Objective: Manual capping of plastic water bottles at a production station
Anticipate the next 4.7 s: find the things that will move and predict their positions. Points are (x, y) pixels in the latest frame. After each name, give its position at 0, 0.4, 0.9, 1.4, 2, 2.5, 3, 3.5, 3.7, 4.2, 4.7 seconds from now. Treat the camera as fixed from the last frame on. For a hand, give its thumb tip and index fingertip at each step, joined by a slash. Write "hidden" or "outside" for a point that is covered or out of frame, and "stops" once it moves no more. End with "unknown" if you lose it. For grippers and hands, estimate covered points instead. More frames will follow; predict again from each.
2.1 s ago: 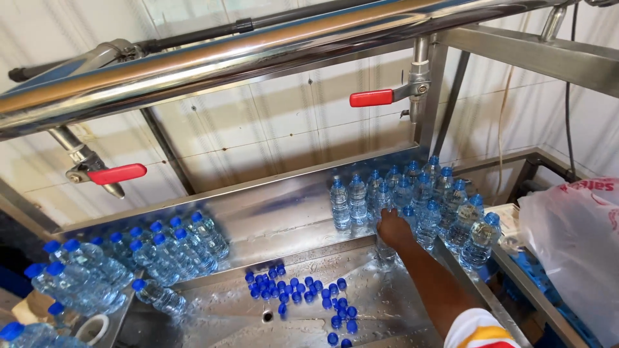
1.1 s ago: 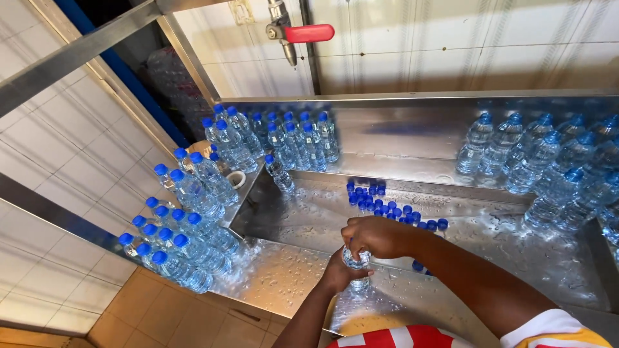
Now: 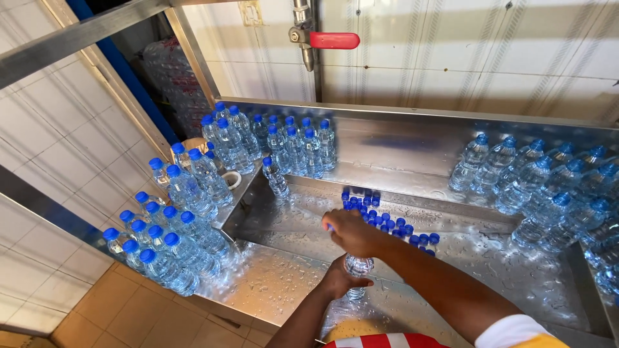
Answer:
clear plastic water bottle: (358, 273) (356, 282) (357, 281) (356, 280) (444, 191) (599, 145) (536, 171) (416, 256) (372, 254) (319, 249) (301, 260)
blue bottle cap: (330, 227) (337, 235) (346, 246) (356, 257) hidden hidden hidden (437, 237) (426, 229) (357, 232) (335, 240)
left hand: (374, 282)/(361, 257) (374, 284)/(362, 267) (373, 287)/(357, 263) (370, 297)/(361, 264) (462, 217)/(434, 192) (613, 180)/(555, 144) (549, 189)/(512, 164) (420, 273)/(404, 250) (351, 246)/(356, 239) (282, 244)/(292, 249) (289, 273)/(289, 264)
right hand: (333, 233)/(328, 233) (332, 243)/(329, 245) (324, 246)/(325, 248) (345, 265)/(347, 252) outside outside (591, 77)/outside (421, 232)/(421, 232) (411, 225)/(403, 218) (358, 226)/(363, 225) (330, 232)/(332, 240)

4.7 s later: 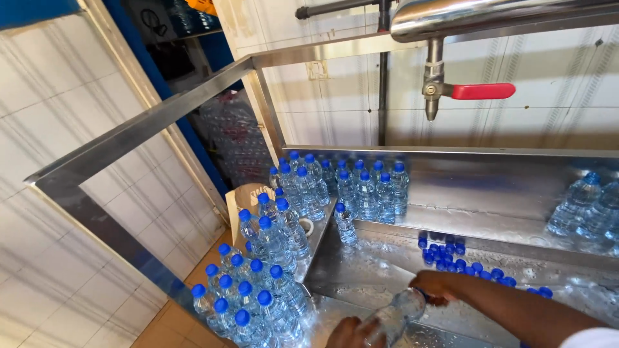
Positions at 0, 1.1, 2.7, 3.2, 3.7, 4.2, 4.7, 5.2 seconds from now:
clear plastic water bottle: (392, 320) (337, 248) (343, 246) stops
clear plastic water bottle: (574, 205) (574, 205) (579, 219) (565, 211) (584, 228) (481, 332) (435, 304) (393, 290)
blue bottle cap: (424, 295) (328, 227) (335, 224) stops
blue bottle cap: hidden hidden hidden hidden hidden (558, 325) (498, 293) (435, 261)
left hand: (380, 335)/(379, 325) (355, 262)/(338, 257) unknown
right hand: (408, 284)/(412, 293) (408, 263)/(407, 248) (560, 181)/(563, 180) (551, 167)/(564, 168) (558, 189)/(546, 197) (494, 290)/(479, 299) (469, 273)/(450, 263) (431, 262)/(436, 265)

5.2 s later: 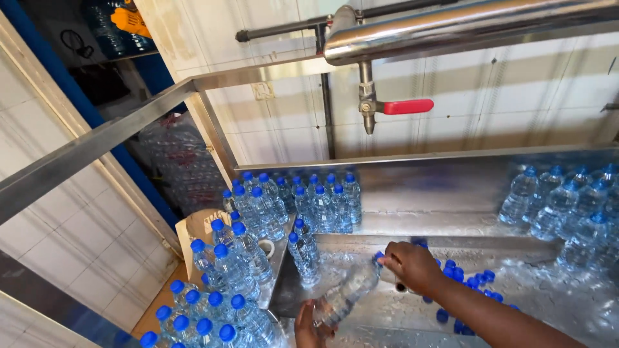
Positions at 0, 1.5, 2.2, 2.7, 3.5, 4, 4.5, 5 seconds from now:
clear plastic water bottle: (348, 293) (293, 272) stops
clear plastic water bottle: (580, 242) (580, 242) (580, 242) (572, 251) (451, 309) (400, 323) (355, 310) (292, 292)
blue bottle cap: (379, 258) (284, 256) (289, 253) stops
blue bottle cap: hidden hidden hidden hidden (493, 294) (443, 301) (384, 287) (285, 272)
left hand: (310, 302)/(322, 304) (306, 281)/(288, 280) (358, 302)/(340, 305) (416, 302)/(407, 302) (419, 304)/(417, 309) (358, 318)/(364, 331) (338, 322)/(322, 309) (328, 312)/(325, 301)
right hand: (380, 261)/(386, 263) (394, 273)/(394, 269) (483, 277)/(481, 278) (566, 225)/(565, 227) (477, 276)/(462, 280) (430, 288)/(416, 285) (376, 272)/(379, 286) (284, 280)/(285, 270)

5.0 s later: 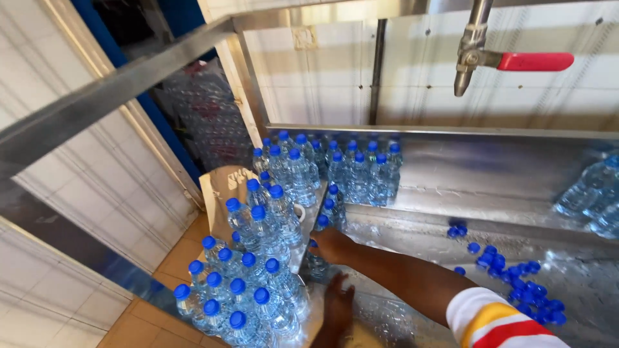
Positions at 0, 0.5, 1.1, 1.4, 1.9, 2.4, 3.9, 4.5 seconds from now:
clear plastic water bottle: outside outside outside outside outside (486, 342) (348, 220) (352, 220)
blue bottle cap: hidden hidden hidden hidden outside (556, 323) (348, 198) (351, 201)
left hand: (350, 285)/(348, 273) (346, 261)/(339, 250) (446, 325)/(428, 287) (430, 285)/(405, 269) (479, 313)/(469, 320) (425, 322)/(434, 335) (365, 283)/(358, 269) (401, 334)/(392, 315)
right hand: (310, 250)/(311, 240) (435, 293)/(436, 280) outside outside outside (496, 309)/(501, 315) (348, 213)/(357, 198) (436, 267)/(435, 264)

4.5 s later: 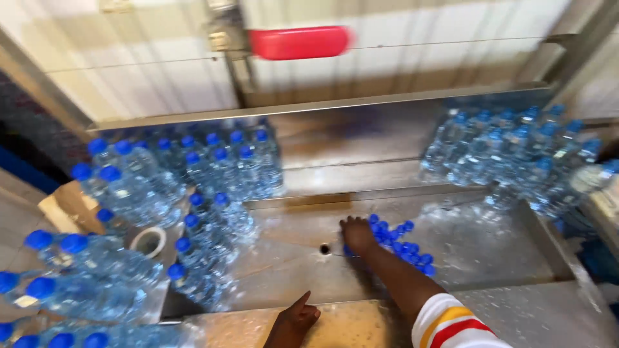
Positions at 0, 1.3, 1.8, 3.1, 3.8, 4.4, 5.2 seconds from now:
clear plastic water bottle: (517, 186) (479, 207) (389, 269) (276, 255) (254, 231) stops
clear plastic water bottle: (577, 189) (577, 189) (577, 189) (577, 189) (577, 189) (577, 189) (530, 185)
blue bottle cap: hidden hidden hidden (278, 228) (245, 216) stops
left hand: (319, 312)/(310, 293) (405, 287)/(400, 285) (352, 274)/(353, 278) (283, 272)/(259, 260) (312, 245)/(307, 242) (308, 211)/(311, 208) (409, 278)/(385, 260)
right hand: (346, 230)/(345, 227) (488, 198)/(487, 193) (409, 229)/(397, 238) (280, 223)/(281, 224) (363, 231)/(360, 219) (448, 209)/(452, 204) (523, 165)/(523, 165)

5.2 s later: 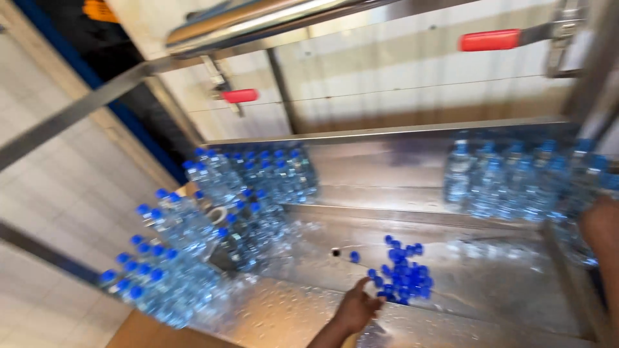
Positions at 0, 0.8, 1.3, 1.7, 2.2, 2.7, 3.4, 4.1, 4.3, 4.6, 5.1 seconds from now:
clear plastic water bottle: (583, 237) (351, 274) (312, 253) (317, 247) (340, 282) (338, 283) (279, 250) (261, 249) stops
blue bottle cap: hidden hidden (335, 234) (339, 241) (374, 275) (368, 280) (275, 234) (248, 230) stops
left hand: (383, 296)/(370, 276) (315, 264)/(319, 272) (282, 253)/(286, 257) (287, 237)/(295, 244) (305, 269)/(303, 283) (307, 280)/(282, 259) (304, 283)/(303, 266) (312, 243)/(308, 220) (324, 245)/(328, 247) (363, 279)/(366, 277) (409, 279)/(408, 284)
right hand: (581, 213)/(583, 213) (381, 250)/(370, 248) (347, 233)/(358, 232) (347, 221)/(350, 237) (378, 258)/(389, 278) (362, 264)/(364, 272) (271, 237)/(276, 236) (345, 256)/(348, 256) (367, 260)/(359, 252) (390, 275)/(390, 268) (411, 290)/(402, 275)

